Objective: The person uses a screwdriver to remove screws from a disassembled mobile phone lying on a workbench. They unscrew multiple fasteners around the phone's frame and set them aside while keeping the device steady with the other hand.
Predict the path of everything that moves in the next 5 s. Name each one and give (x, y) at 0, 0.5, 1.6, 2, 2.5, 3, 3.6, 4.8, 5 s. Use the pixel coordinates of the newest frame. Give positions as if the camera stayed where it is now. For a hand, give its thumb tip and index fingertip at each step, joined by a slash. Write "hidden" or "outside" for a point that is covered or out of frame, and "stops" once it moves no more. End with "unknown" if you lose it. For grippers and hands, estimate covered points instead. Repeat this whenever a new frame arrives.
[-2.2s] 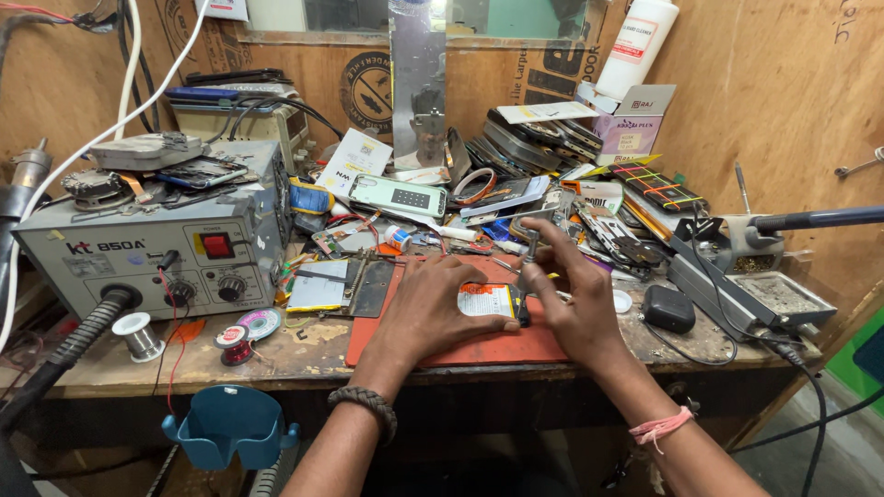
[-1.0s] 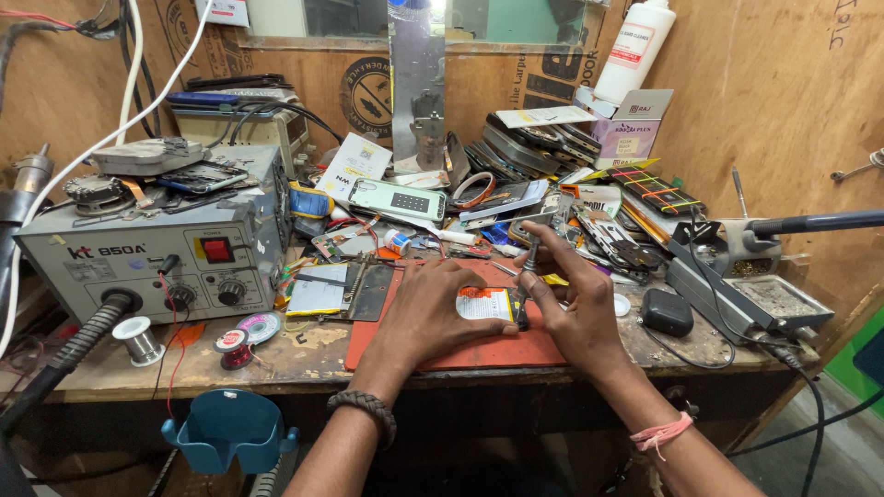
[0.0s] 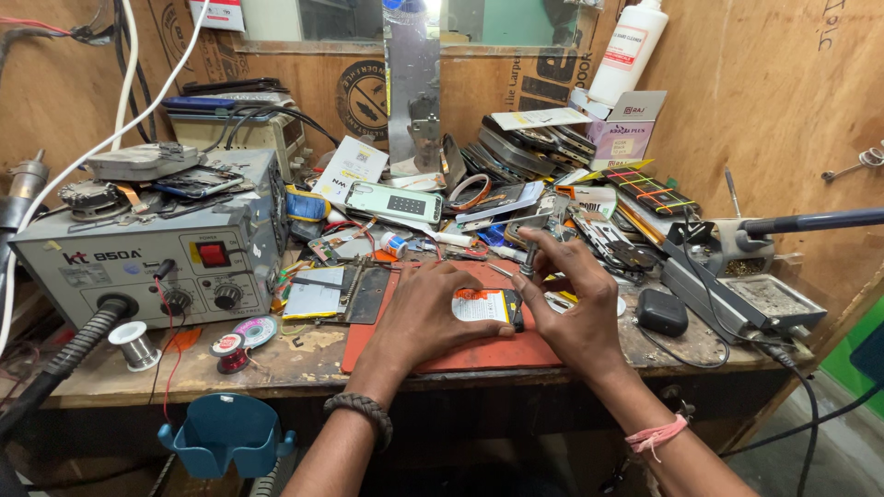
right hand: (518, 281)/(522, 229) (516, 282)/(522, 231) (510, 291)/(516, 232) (518, 286)/(521, 222) (523, 281)/(525, 225) (517, 282)/(526, 223) (519, 285)/(529, 225) (540, 274)/(528, 222) (528, 281)/(518, 229)

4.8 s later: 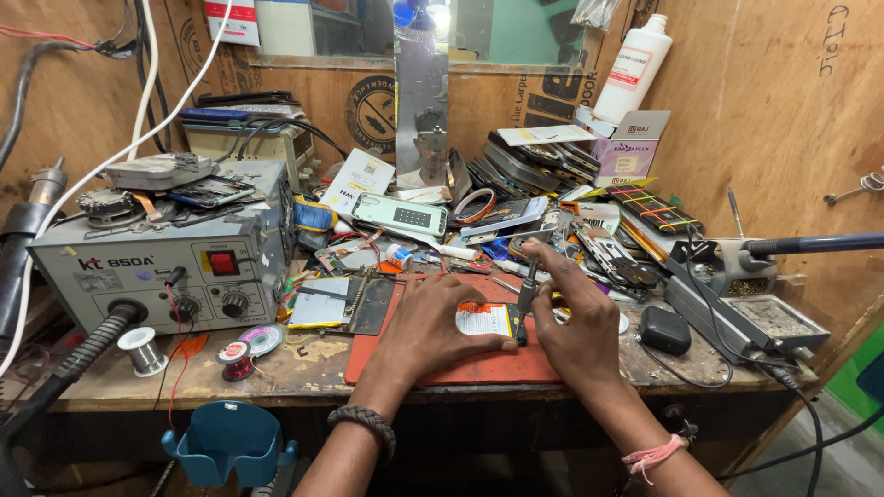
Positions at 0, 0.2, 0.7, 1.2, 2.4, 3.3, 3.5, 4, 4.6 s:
right hand: (544, 288)/(532, 237) (531, 295)/(522, 243) (518, 297)/(521, 247) (526, 290)/(525, 241) (506, 318)/(512, 241) (523, 299)/(517, 241) (524, 296)/(521, 239) (531, 282)/(523, 235) (520, 291)/(522, 241)

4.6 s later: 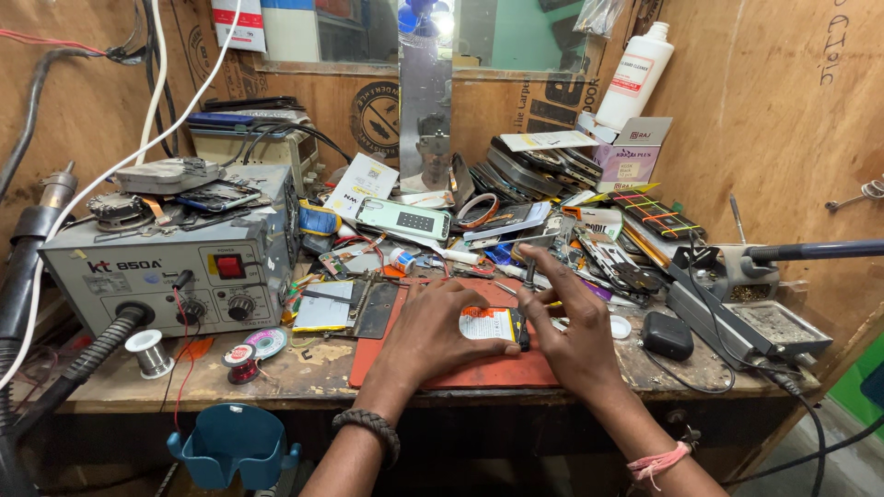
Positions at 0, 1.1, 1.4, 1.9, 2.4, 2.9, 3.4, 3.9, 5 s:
precision screwdriver: (528, 287) (527, 290) (532, 288) (534, 290) (535, 285) (536, 287) (541, 286) (530, 289) (560, 280)
left hand: (511, 357)/(481, 311) (429, 281)/(422, 299) (426, 287)/(417, 306) (483, 307)/(469, 302) (493, 328)/(483, 320) (492, 328)/(482, 320) (491, 327)/(484, 320) (493, 331)/(492, 327) (494, 334)/(484, 309)
right hand: (524, 295)/(526, 245) (528, 296)/(529, 243) (523, 301)/(533, 245) (543, 293)/(537, 238) (533, 293)/(536, 243) (551, 292)/(539, 238) (538, 286)/(558, 249) (533, 291)/(547, 255) (551, 280)/(576, 244)

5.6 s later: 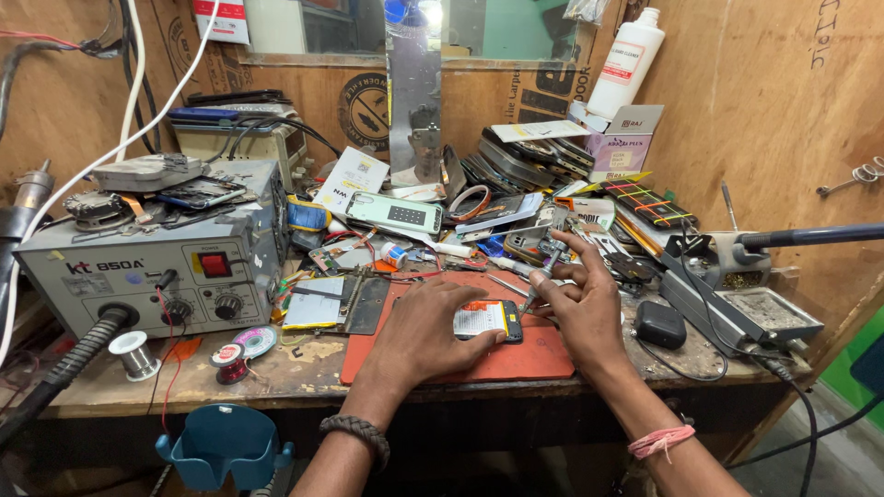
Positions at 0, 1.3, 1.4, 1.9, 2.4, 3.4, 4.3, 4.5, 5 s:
precision screwdriver: (543, 275) (532, 276) (531, 275) (527, 273) (519, 273) (528, 276) stops
right hand: (534, 277)/(556, 234) (510, 287)/(536, 233) (509, 288)/(530, 231) (508, 285)/(526, 235) (507, 289)/(516, 231) (514, 291)/(526, 237) (515, 287)/(529, 233) stops

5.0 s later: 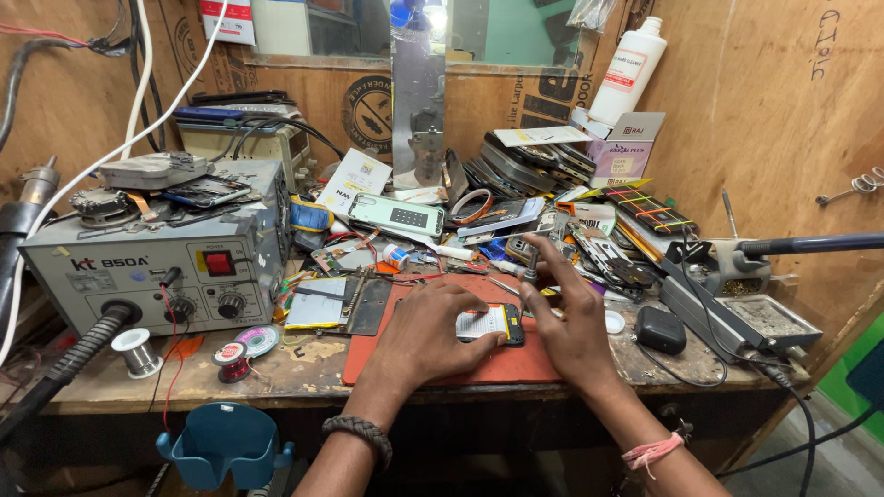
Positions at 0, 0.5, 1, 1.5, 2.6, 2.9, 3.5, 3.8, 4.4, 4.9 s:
left hand: (494, 339)/(479, 313) (495, 341)/(479, 311) (494, 339)/(479, 312) (494, 338)/(479, 311) (494, 338)/(479, 311) (493, 339)/(478, 312) (502, 330)/(479, 279) (500, 325)/(476, 266) (499, 326)/(475, 290) (495, 327)/(475, 310)
right hand: (522, 288)/(530, 233) (520, 293)/(529, 233) (520, 290)/(529, 233) (526, 287)/(533, 233) (527, 289)/(540, 234) (533, 283)/(537, 235) (528, 287)/(541, 229) (524, 290)/(538, 232) (539, 283)/(541, 230) (525, 289)/(538, 230)

